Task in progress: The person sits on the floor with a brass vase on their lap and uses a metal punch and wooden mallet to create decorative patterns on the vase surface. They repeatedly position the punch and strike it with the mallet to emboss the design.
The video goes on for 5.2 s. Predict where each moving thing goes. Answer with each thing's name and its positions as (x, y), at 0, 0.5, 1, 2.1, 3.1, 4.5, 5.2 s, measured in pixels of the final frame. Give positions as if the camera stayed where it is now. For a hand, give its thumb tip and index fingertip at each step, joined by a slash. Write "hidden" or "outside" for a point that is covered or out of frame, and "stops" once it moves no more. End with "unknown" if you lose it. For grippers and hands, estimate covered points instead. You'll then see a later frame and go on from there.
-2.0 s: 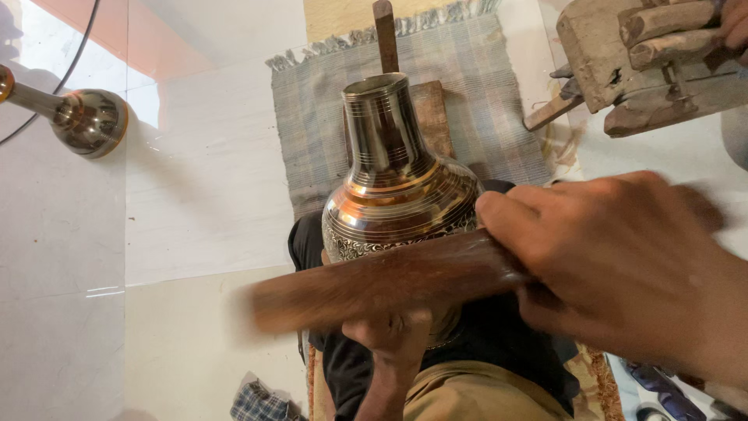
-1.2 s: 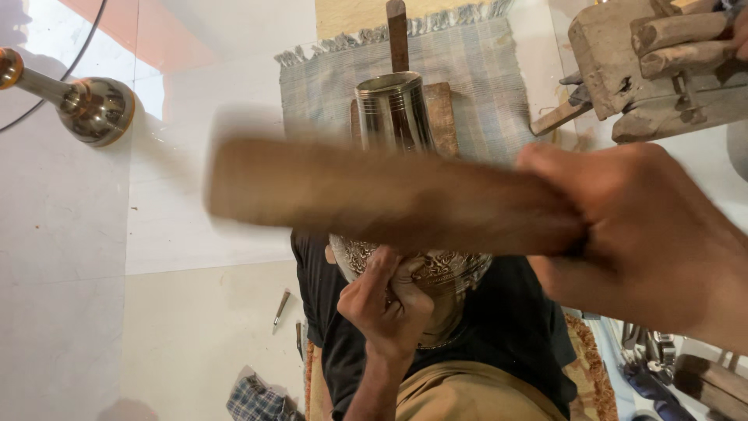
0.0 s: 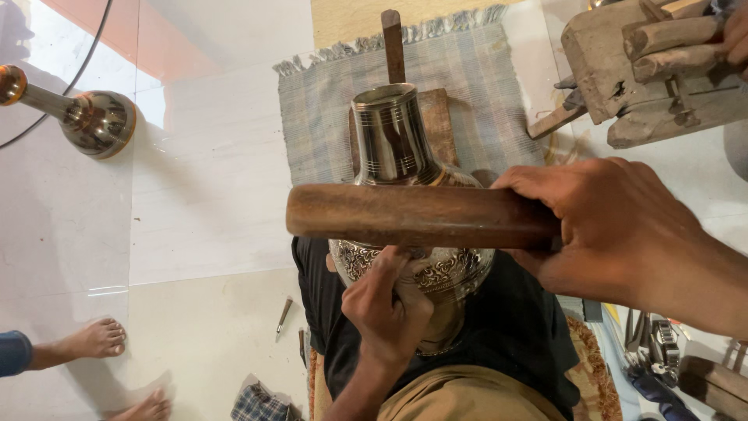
wooden mallet stick: (467, 216) (435, 219) (481, 231) (504, 218) (533, 227) (537, 180) (551, 171)
dark metal punch: (408, 255) hidden hidden hidden hidden (417, 217) (436, 220)
left hand: (399, 257)/(402, 236) (403, 273)/(404, 246) (404, 276)/(407, 244) (397, 270)/(410, 240) (405, 274)/(420, 236) (409, 227)/(419, 208) (400, 252)/(422, 207)
right hand: (517, 261)/(498, 198) (527, 249)/(522, 212) (517, 257)/(508, 212) (550, 240)/(556, 224) (573, 267)/(579, 237) (540, 225)/(547, 200) (579, 227)/(569, 199)

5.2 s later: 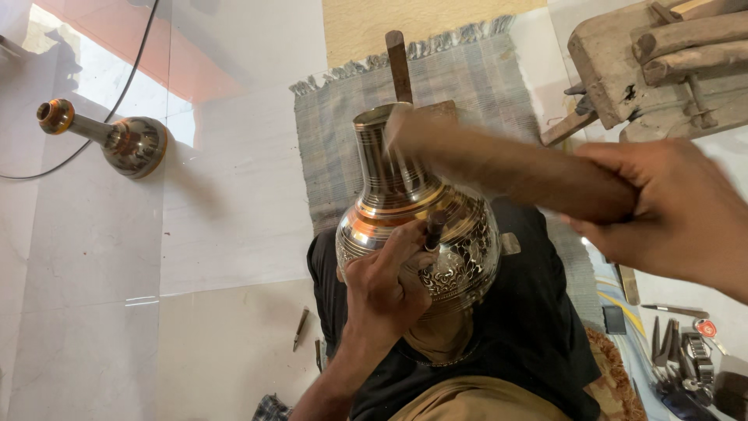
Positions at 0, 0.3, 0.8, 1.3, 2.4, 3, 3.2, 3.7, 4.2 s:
wooden mallet stick: (549, 179) (558, 191) (557, 202) (559, 199) (575, 218) (599, 226) (608, 227) (571, 192) (561, 200)
dark metal punch: (434, 232) (437, 232) (437, 234) (439, 232) (445, 234) (454, 232) (454, 231) (441, 222) (441, 215)
left hand: (400, 264)/(419, 219) (402, 265)/(422, 218) (403, 268)/(427, 218) (399, 268)/(426, 222) (404, 270)/(427, 222) (405, 256)/(445, 215) (407, 255)/(447, 217) (401, 245)/(432, 208) (415, 232)/(440, 204)
right hand: (580, 235)/(568, 207) (574, 232)/(566, 208) (580, 253)/(574, 225) (582, 246)/(580, 215) (599, 257)/(605, 242) (605, 268)/(606, 246) (599, 271)/(602, 251) (601, 241)/(605, 224) (576, 243)/(580, 225)

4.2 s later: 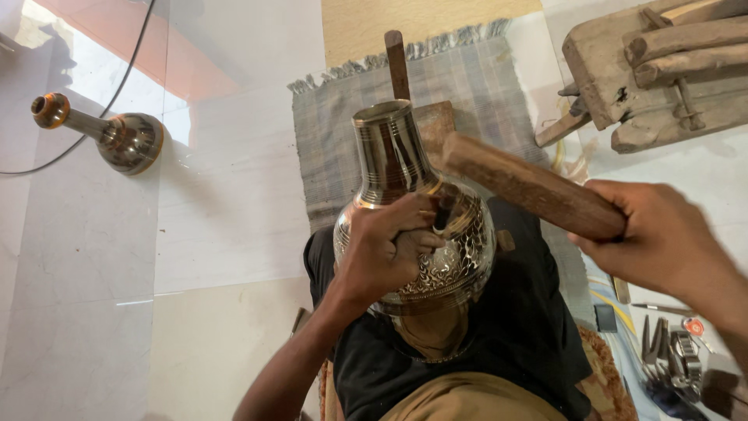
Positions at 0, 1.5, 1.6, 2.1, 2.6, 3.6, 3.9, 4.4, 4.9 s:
wooden mallet stick: (561, 202) (590, 214) (566, 227) (613, 218) (575, 245) (610, 213) (588, 229) (538, 277) (584, 268)
dark metal punch: (443, 214) (459, 220) (457, 223) (466, 223) (467, 231) (470, 222) (460, 206) (489, 228) (491, 233)
left hand: (417, 230)/(442, 203) (405, 244)/(449, 207) (406, 244)/(450, 208) (411, 242)/(457, 214) (414, 243)/(466, 220) (411, 238)/(458, 210) (429, 229)/(464, 201) (431, 241)/(489, 220) (440, 243)/(493, 222)
right hand: (575, 245)/(579, 228) (583, 260)/(584, 244) (579, 260)/(582, 244) (575, 258)/(598, 256) (582, 280)/(589, 260) (584, 254)/(594, 249) (556, 270)/(564, 256) (521, 311)/(540, 296) (570, 297)/(579, 286)

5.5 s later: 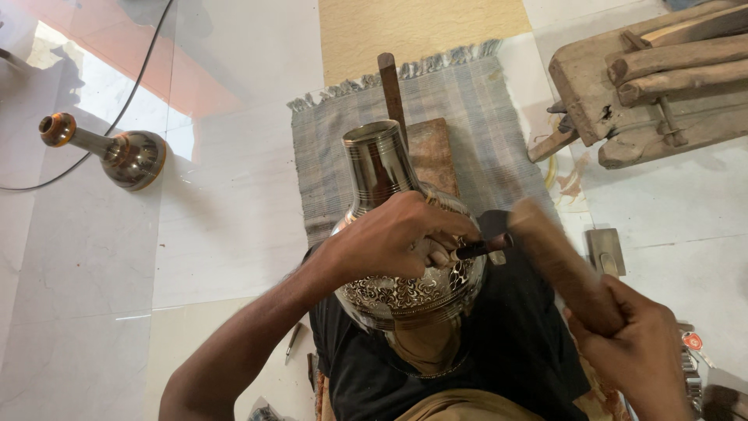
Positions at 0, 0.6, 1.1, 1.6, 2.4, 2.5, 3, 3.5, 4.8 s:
wooden mallet stick: (579, 287) (582, 293) (620, 310) (568, 310) (634, 322) (605, 310) (557, 305) (531, 298) (571, 333)
dark metal punch: (480, 248) (485, 254) (487, 260) (493, 263) (500, 265) (499, 263) (432, 197) (305, 199) (439, 282)
left hand: (427, 249)/(479, 235) (437, 251)/(488, 243) (439, 249)/(485, 244) (450, 252)/(490, 245) (455, 258)/(489, 254) (451, 259)/(488, 251) (422, 226)/(432, 202) (320, 216)/(316, 197) (395, 298)/(421, 268)
right hand: (562, 313)/(569, 302) (564, 319)/(571, 301) (545, 322)/(559, 311) (543, 326)/(554, 324) (551, 324)/(566, 324) (548, 327)/(563, 327) (512, 339)/(521, 330) (504, 323)/(503, 307) (502, 362)/(515, 350)

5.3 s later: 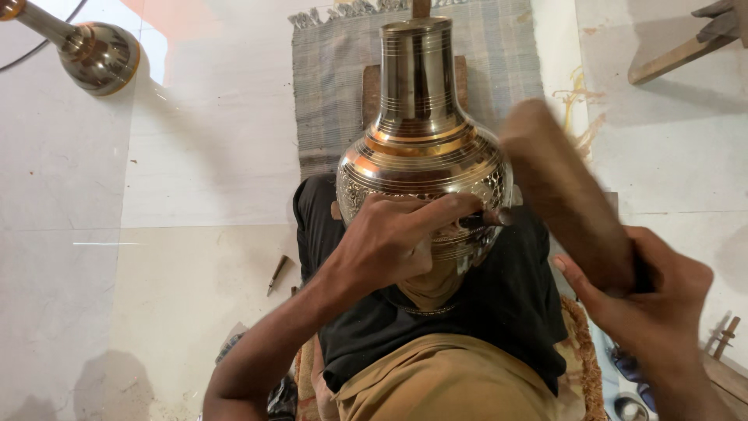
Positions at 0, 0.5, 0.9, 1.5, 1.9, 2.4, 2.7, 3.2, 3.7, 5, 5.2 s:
wooden mallet stick: (584, 222) (556, 223) (547, 222) (564, 217) (613, 202) (554, 208) (657, 219) (592, 234) (574, 241) (582, 256) (589, 236)
dark metal punch: (484, 219) (470, 221) (478, 219) (489, 216) (489, 211) (478, 219) (491, 225) (494, 233) (489, 212) (488, 233) (489, 226)
left hand: (431, 226)/(477, 198) (436, 230)/(471, 201) (428, 228)/(480, 201) (427, 236)/(487, 198) (434, 235)/(486, 197) (439, 231)/(485, 200) (435, 233)/(488, 208) (433, 240)/(496, 218) (438, 230)/(492, 209) (430, 237)/(490, 217) (425, 226)/(488, 208)
right hand: (565, 263)/(594, 244) (592, 267)/(603, 246) (573, 258)/(588, 242) (570, 262)/(580, 238) (561, 233)/(574, 226) (574, 259)/(586, 242) (568, 250)/(581, 231) (580, 271)/(597, 242) (540, 287)/(554, 273) (556, 286)/(574, 277) (547, 280)/(565, 268)

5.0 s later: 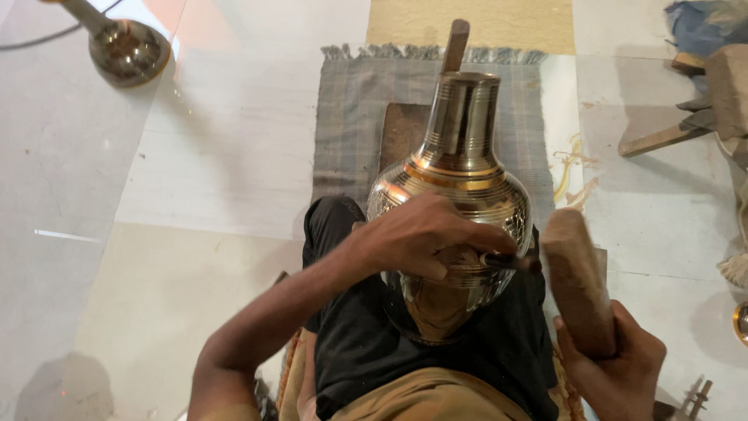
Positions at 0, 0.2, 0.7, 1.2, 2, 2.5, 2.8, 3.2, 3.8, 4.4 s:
wooden mallet stick: (582, 298) (589, 281) (565, 268) (612, 268) (586, 270) (543, 271) (568, 252) (566, 265) (605, 267) (634, 222)
dark metal punch: (511, 262) (511, 256) (486, 251) (493, 254) (496, 253) (495, 248) (495, 245) (486, 243) (494, 245) (490, 233)
left hand: (454, 261)/(516, 247) (449, 251)/(514, 239) (441, 259)/(498, 234) (458, 268)/(488, 239) (456, 265)/(490, 237) (441, 249)/(490, 234) (441, 238)/(500, 230) (442, 241)/(500, 229) (441, 245)/(495, 227) (441, 233)/(485, 218)
right hand: (558, 324)/(574, 318) (550, 317)/(566, 309) (574, 300)/(585, 286) (559, 297)/(573, 282) (557, 296)/(574, 277) (560, 313)/(575, 283) (538, 292)/(548, 279) (560, 292)/(575, 280) (565, 293)/(578, 283) (566, 277)/(578, 264)

